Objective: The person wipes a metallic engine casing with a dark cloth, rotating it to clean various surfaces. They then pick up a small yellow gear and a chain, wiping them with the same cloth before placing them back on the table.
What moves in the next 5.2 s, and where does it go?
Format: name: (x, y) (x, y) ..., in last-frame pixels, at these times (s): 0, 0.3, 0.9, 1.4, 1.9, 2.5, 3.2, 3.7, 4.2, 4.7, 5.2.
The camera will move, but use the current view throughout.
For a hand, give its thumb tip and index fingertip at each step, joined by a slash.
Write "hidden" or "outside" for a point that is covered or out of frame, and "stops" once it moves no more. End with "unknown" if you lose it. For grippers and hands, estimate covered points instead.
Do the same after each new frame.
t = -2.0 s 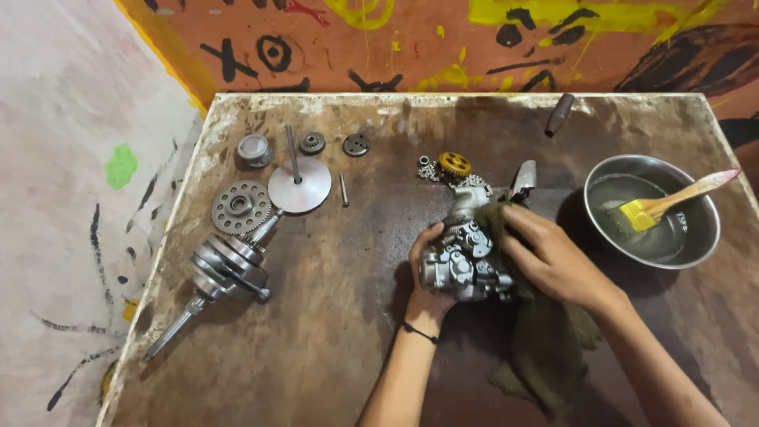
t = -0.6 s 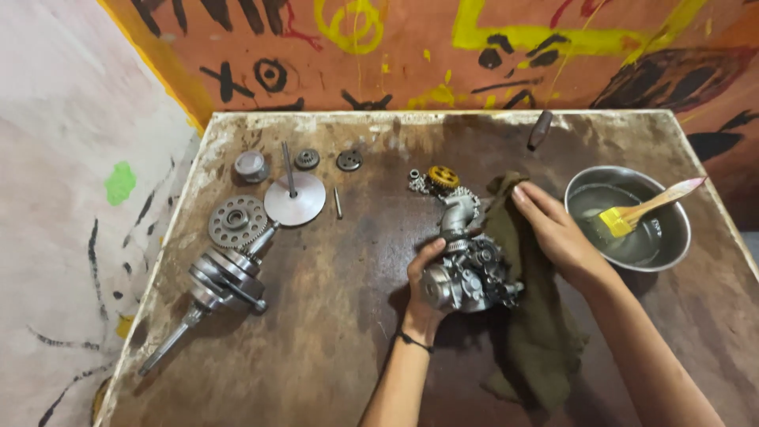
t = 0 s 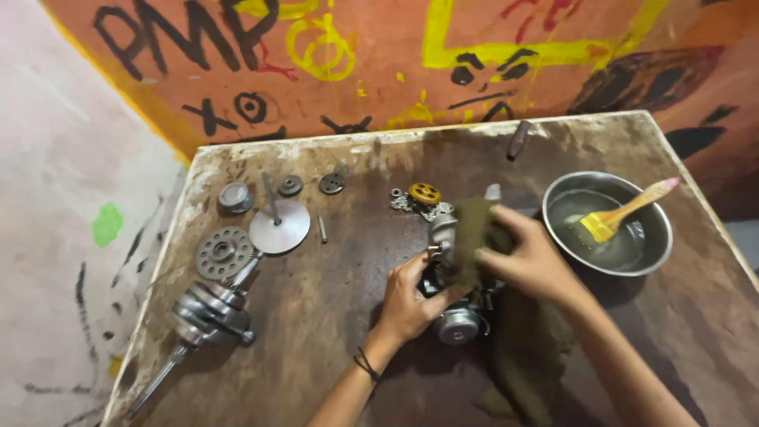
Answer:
silver metal engine casing (carburetor): (455, 291) (459, 303) (459, 289) (443, 284) (448, 293) (446, 301) (408, 276) (395, 266) (396, 256) (397, 249) (396, 256)
dark olive cloth: (519, 318) (509, 330) (513, 331) (511, 327) (501, 341) (504, 347) (478, 329) (485, 330) (480, 325) (480, 303) (478, 312)
left hand: (466, 288)/(455, 257) (474, 290)/(457, 262) (460, 298)/(460, 266) (444, 293)/(422, 240) (468, 295)/(441, 242) (470, 297)/(454, 254) (412, 255)/(414, 243) (388, 203)/(401, 209) (390, 189)/(398, 197) (389, 179)/(394, 192) (391, 185)/(396, 197)
right hand: (478, 246)/(479, 211) (455, 220)/(465, 208) (469, 229)/(457, 226) (468, 236)/(454, 231) (485, 262)/(481, 260) (469, 264)/(456, 252) (441, 267)/(434, 256) (428, 278)/(430, 261) (423, 251)/(430, 248) (446, 293)/(442, 272) (434, 280)/(430, 260)

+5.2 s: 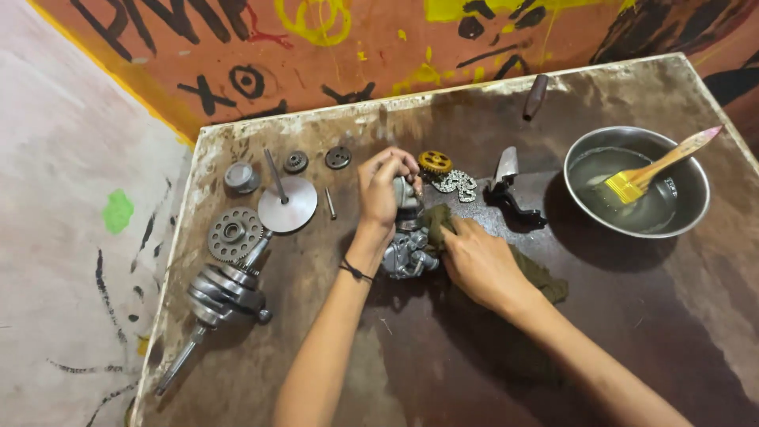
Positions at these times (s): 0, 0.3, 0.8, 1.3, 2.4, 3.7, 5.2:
dark olive cloth: (498, 291) (497, 294) (500, 282) (479, 304) (449, 347) stops
right hand: (450, 258)/(445, 237) (460, 263)/(451, 248) (458, 277)/(455, 254) (457, 276)/(447, 246) (449, 297)/(435, 276) (426, 294)/(439, 276) (440, 290)/(446, 269)

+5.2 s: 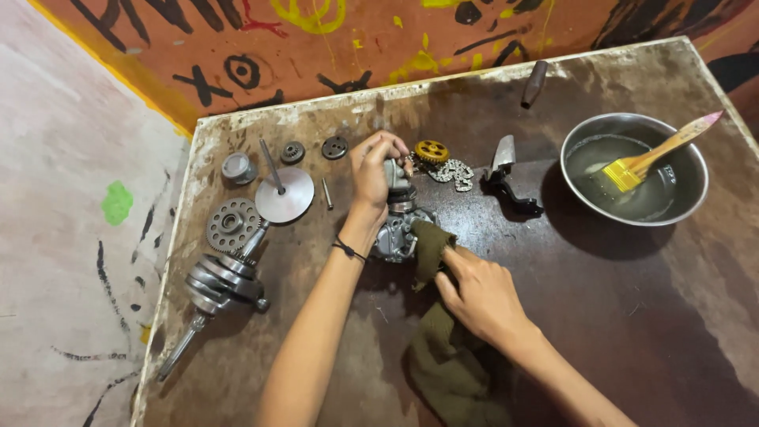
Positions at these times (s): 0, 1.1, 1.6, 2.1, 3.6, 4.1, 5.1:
silver metal engine casing (carburetor): (401, 219) (400, 217) (398, 218) (398, 218) (406, 217) (400, 223) (310, 229)
dark olive cloth: (448, 334) (448, 328) (447, 328) (448, 328) (439, 340) (466, 334) (452, 262)
yellow gear with metal hub: (431, 152) (431, 152) (431, 152) (431, 152) (431, 152) (431, 152) (443, 129)
left hand: (391, 141)/(397, 153) (391, 140)/(398, 153) (392, 138)/(400, 153) (390, 138)/(397, 153) (394, 138)/(399, 151) (381, 145)/(390, 153) (293, 182)/(305, 186)
right hand: (439, 278)/(446, 258) (442, 269)/(444, 237) (440, 269)/(446, 235) (446, 266)/(445, 239) (446, 287)/(455, 279) (482, 262)/(477, 240) (451, 148)/(453, 134)

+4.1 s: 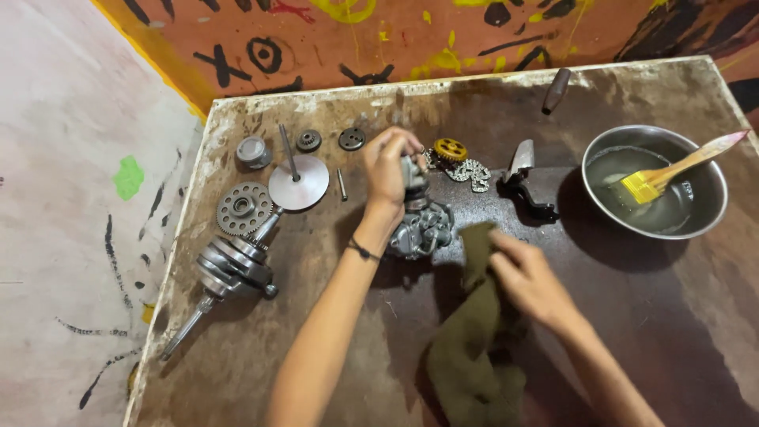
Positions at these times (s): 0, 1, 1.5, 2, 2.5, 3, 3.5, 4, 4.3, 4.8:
silver metal engine casing (carburetor): (419, 217) (331, 216) (338, 228) (329, 243) stops
dark olive cloth: (474, 332) (463, 261) (483, 273) (500, 294) (500, 287) (512, 279) (522, 255) (583, 234) (565, 219) (575, 225)
yellow gear with metal hub: (449, 151) (465, 129) (509, 172) (518, 213) (495, 218) (472, 209) (500, 190) (556, 218) (536, 192) (593, 197)
left hand: (405, 140)/(414, 148) (318, 170)/(328, 174) (332, 195)/(330, 180) (477, 269)/(484, 174) (455, 161)/(540, 205) (430, 168)/(500, 184) (473, 170)/(513, 158) (547, 230)/(553, 192) (515, 204)/(526, 177) (560, 292)/(523, 218)
right hand: (494, 262)/(490, 240) (471, 148)/(474, 135) (524, 190)/(508, 190) (533, 219)/(512, 214) (525, 246)/(513, 221) (534, 240)/(526, 224) (512, 262)/(512, 204) (598, 204)/(585, 178) (624, 196)/(567, 146) (664, 156)/(601, 154)

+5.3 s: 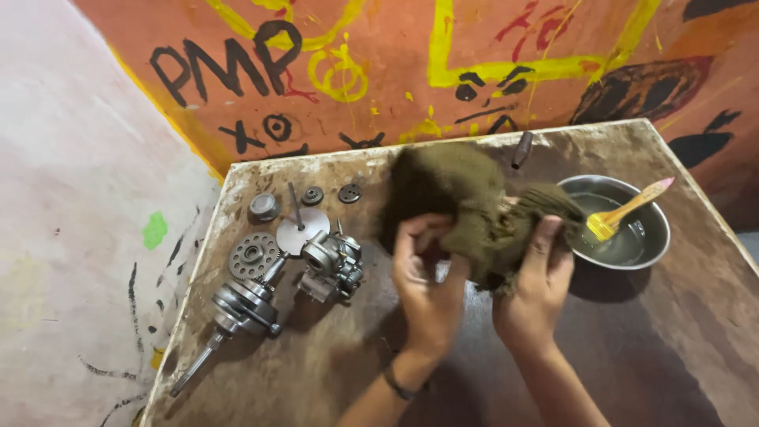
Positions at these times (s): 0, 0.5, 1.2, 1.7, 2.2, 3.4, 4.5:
dark olive cloth: (474, 216) (497, 242) (520, 243) (492, 222) (495, 252) (475, 231) (473, 235)
yellow gear with metal hub: hidden hidden (560, 219) (521, 206) hidden (506, 219) (451, 241)
left hand: (466, 256)/(438, 215) (483, 249)/(478, 227) (451, 260)/(448, 243) (496, 259)/(451, 217) (481, 288)/(471, 257) (454, 263)/(448, 230) (404, 238)/(434, 214)
right hand: (561, 216)/(522, 203) (551, 226)/(518, 204) (618, 197)/(563, 180) (565, 210)/(542, 181) (545, 229)/(531, 206) (514, 241)/(518, 221) (501, 277)/(497, 253)

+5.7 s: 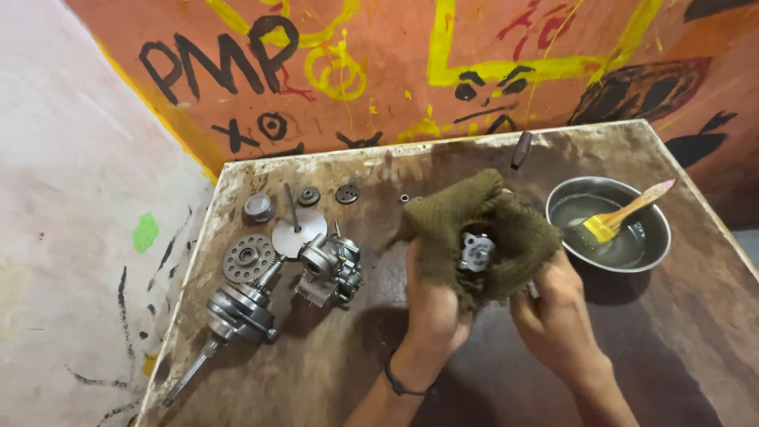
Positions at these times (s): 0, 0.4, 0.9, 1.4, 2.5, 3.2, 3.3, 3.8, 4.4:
dark olive cloth: (477, 231) (503, 249) (510, 254) (510, 254) (516, 250) (515, 256) (519, 252) (482, 246) (447, 249)
yellow gear with metal hub: (477, 249) (498, 258) (523, 266) (517, 266) (522, 260) (531, 271) (534, 265) (510, 242) (462, 283)
left hand: (444, 234)/(462, 216) (466, 273)/(470, 253) (467, 299)/(494, 267) (460, 304)/(462, 283) (460, 273)/(463, 251) (504, 289)/(508, 256) (496, 285)/(492, 254) (481, 277)/(486, 269) (426, 245)/(438, 216)
right hand: (512, 278)/(505, 242) (545, 275)/(555, 225) (558, 260)/(562, 229) (555, 258)/(558, 226) (558, 245)/(569, 217) (570, 256)/(560, 216) (586, 256)/(574, 217) (535, 261)/(521, 253) (500, 292)/(480, 273)

